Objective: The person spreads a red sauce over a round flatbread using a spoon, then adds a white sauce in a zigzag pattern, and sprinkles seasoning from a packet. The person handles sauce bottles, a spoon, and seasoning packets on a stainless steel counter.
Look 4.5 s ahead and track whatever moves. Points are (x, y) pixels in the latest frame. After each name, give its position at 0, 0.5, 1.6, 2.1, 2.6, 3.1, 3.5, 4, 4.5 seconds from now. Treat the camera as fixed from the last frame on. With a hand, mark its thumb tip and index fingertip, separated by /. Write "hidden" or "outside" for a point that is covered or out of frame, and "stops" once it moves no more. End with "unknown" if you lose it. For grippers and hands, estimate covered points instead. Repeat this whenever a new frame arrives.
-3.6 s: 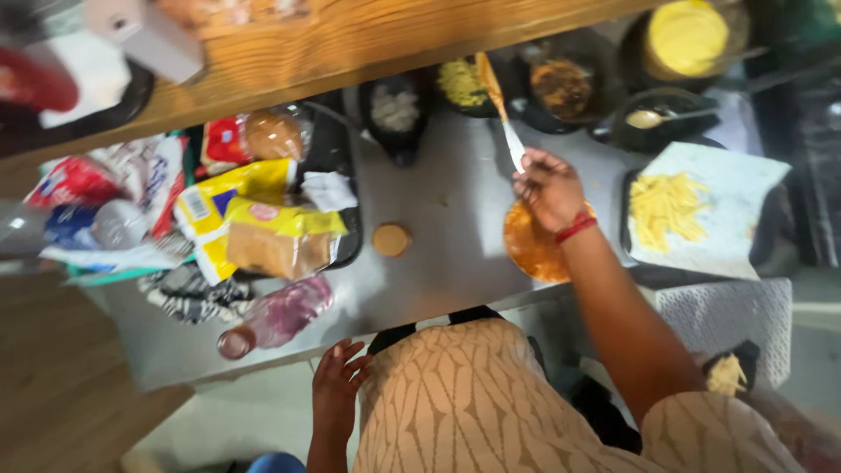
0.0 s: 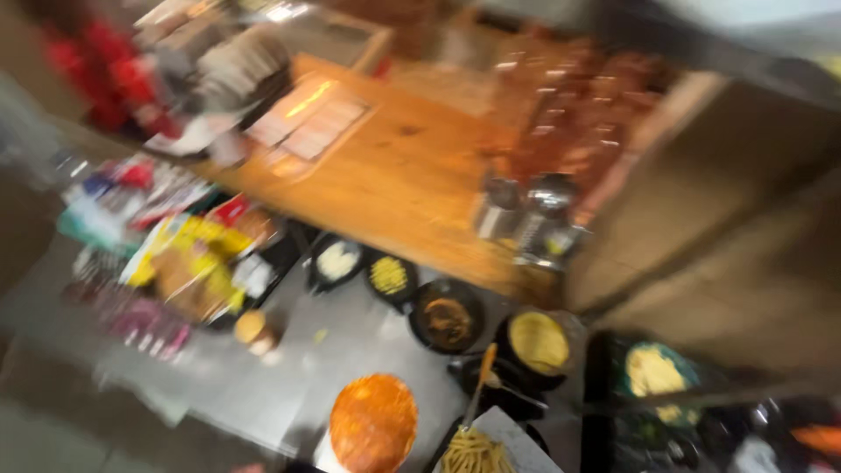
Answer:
clear seasoning tub with hinged lid: hidden hidden (200, 435) (246, 434) (238, 413) (230, 413) (228, 413) (222, 412) (243, 410)
left hand: (302, 446)/(305, 442) (223, 425)/(256, 409) (237, 397)/(246, 432) (264, 396)/(276, 420) (247, 372)/(264, 402) (235, 377)/(255, 400) (235, 378)/(255, 399) (229, 376)/(251, 397) (245, 373)/(265, 393)
right hand: (489, 342)/(521, 312) (270, 416)/(292, 376) (210, 424)/(220, 410) (226, 444)/(232, 434) (321, 429)/(325, 424) (347, 416)/(345, 410) (352, 411)/(348, 400) (377, 451)/(374, 443) (369, 442)/(369, 429)

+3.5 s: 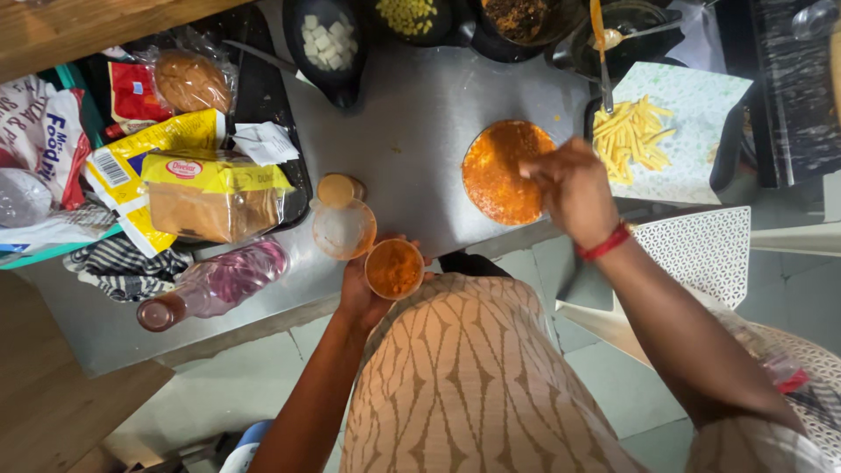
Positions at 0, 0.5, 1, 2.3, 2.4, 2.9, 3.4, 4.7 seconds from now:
clear seasoning tub with hinged lid: (393, 268) (388, 272) (414, 257) (410, 248) (406, 249) (397, 261) (396, 262) (515, 265)
left hand: (364, 240)/(403, 239) (357, 243)/(397, 241) (378, 228)/(416, 228) (356, 224)/(412, 217) (350, 226)/(406, 219) (333, 236)/(398, 228) (326, 242)/(394, 227) (522, 275)/(524, 248)
right hand: (533, 171)/(523, 164) (598, 184)/(590, 180) (593, 182)/(588, 171) (588, 225)/(584, 216) (596, 218)/(594, 211) (601, 137)/(599, 130) (591, 136)/(587, 130) (526, 309)/(534, 234)

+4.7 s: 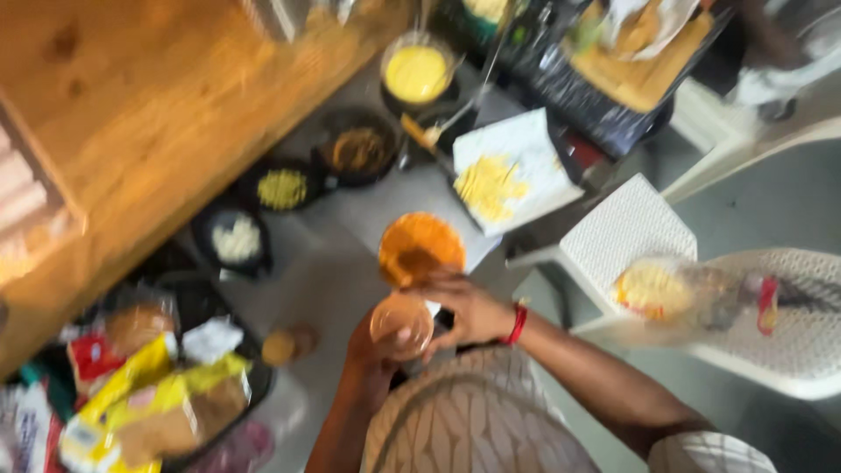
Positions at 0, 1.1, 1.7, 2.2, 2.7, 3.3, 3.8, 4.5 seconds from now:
left hand: (402, 332)/(408, 309) (371, 365)/(366, 346) outside outside outside outside outside outside
right hand: (429, 358)/(404, 296) outside (395, 248)/(384, 235) outside outside (27, 374)/(45, 353) (1, 459)/(10, 408) outside

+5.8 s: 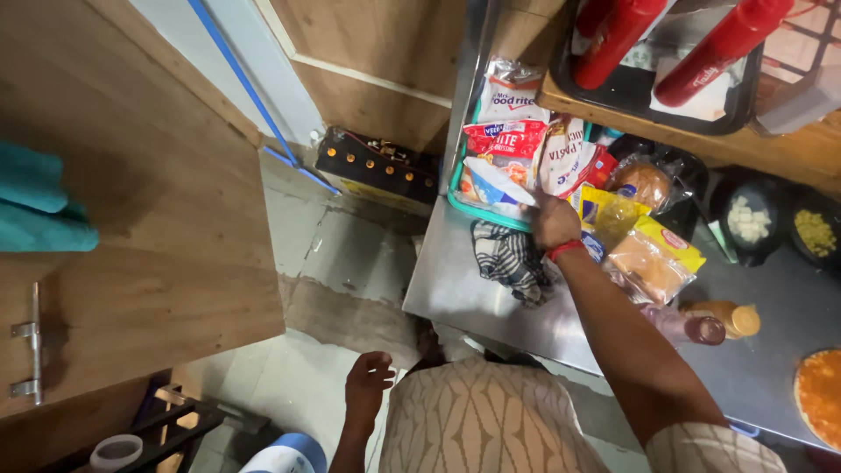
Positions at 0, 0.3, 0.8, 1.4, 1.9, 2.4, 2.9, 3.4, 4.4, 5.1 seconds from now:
white and blue sauce pouch: (499, 188) (504, 200) (449, 322) (441, 316) (458, 315) (547, 365) (643, 421) outside outside outside
left hand: (386, 357)/(386, 355) (389, 353)/(390, 342) (455, 326)/(448, 302) (457, 324)/(440, 296) (479, 333)/(461, 295) (568, 405)/(558, 326) outside/(659, 406) outside outside outside
right hand: (524, 206)/(530, 190) (526, 234)/(529, 213) (457, 364)/(463, 315) (448, 379)/(444, 355) (459, 351)/(468, 344) (548, 456)/(531, 422) (634, 472)/(624, 448) outside/(758, 469) outside/(787, 472) outside

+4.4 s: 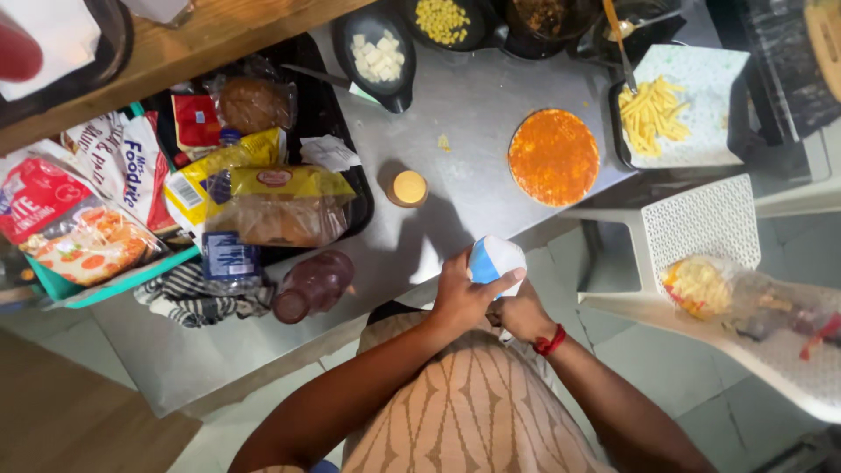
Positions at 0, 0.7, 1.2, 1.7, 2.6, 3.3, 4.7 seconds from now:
white and blue sauce pouch: (497, 265) (629, 166) (690, 165) (688, 165) (668, 148) (628, 164) (605, 202)
left hand: (521, 272)/(509, 255) (669, 150)/(634, 132) (734, 176)/(682, 139) (723, 177)/(666, 165) (604, 246)/(595, 240) (438, 389)/(438, 390) (388, 374)/(387, 374)
right hand: (493, 307)/(490, 304) (637, 236)/(628, 211) (703, 224)/(660, 192) (676, 199)/(666, 195) (639, 166)/(648, 147) (628, 184)/(634, 160) (599, 215)/(606, 197)

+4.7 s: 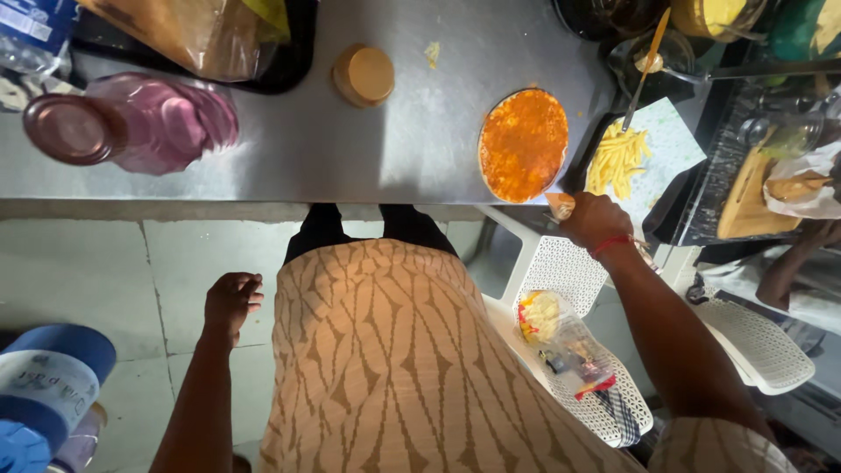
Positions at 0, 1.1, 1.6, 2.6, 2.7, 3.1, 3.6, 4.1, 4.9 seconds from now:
white and blue sauce pouch: (573, 210) (540, 189) (513, 153) (581, 104) (581, 107) (579, 158) (540, 182) (561, 87) (548, 109)
left hand: (258, 282)/(257, 281) (256, 289)/(255, 290) (259, 293)/(260, 294) (259, 296)/(262, 298) (260, 296)/(262, 297) (263, 292)/(264, 294) (265, 295)/(267, 296) (260, 299)/(262, 302) (268, 290)/(270, 292)
right hand: (562, 220)/(575, 206) (519, 190)/(524, 178) (514, 152)/(519, 140) (566, 116)/(580, 98) (568, 122)/(585, 103) (568, 170)/(583, 154) (516, 199)/(535, 179) (538, 94)/(569, 80) (538, 115)/(558, 104)

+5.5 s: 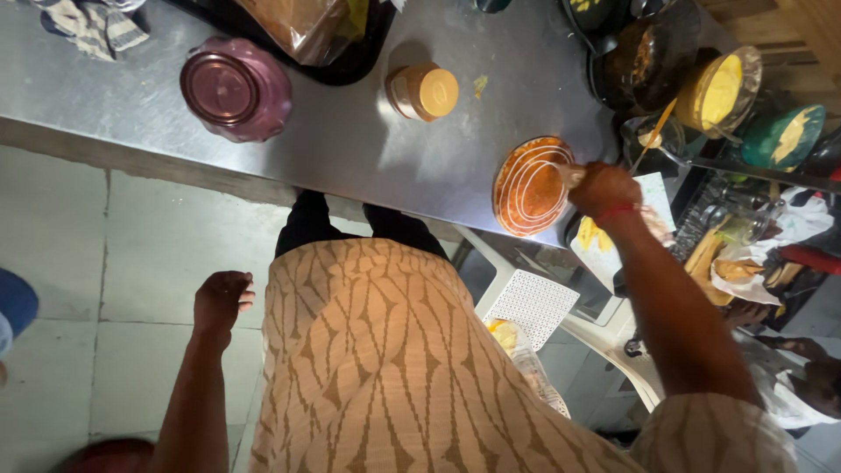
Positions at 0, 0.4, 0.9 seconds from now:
white and blue sauce pouch: (583, 180) (571, 189) (574, 166)
right hand: (573, 191)/(586, 178) (566, 200)/(576, 190) (557, 171)/(577, 168)

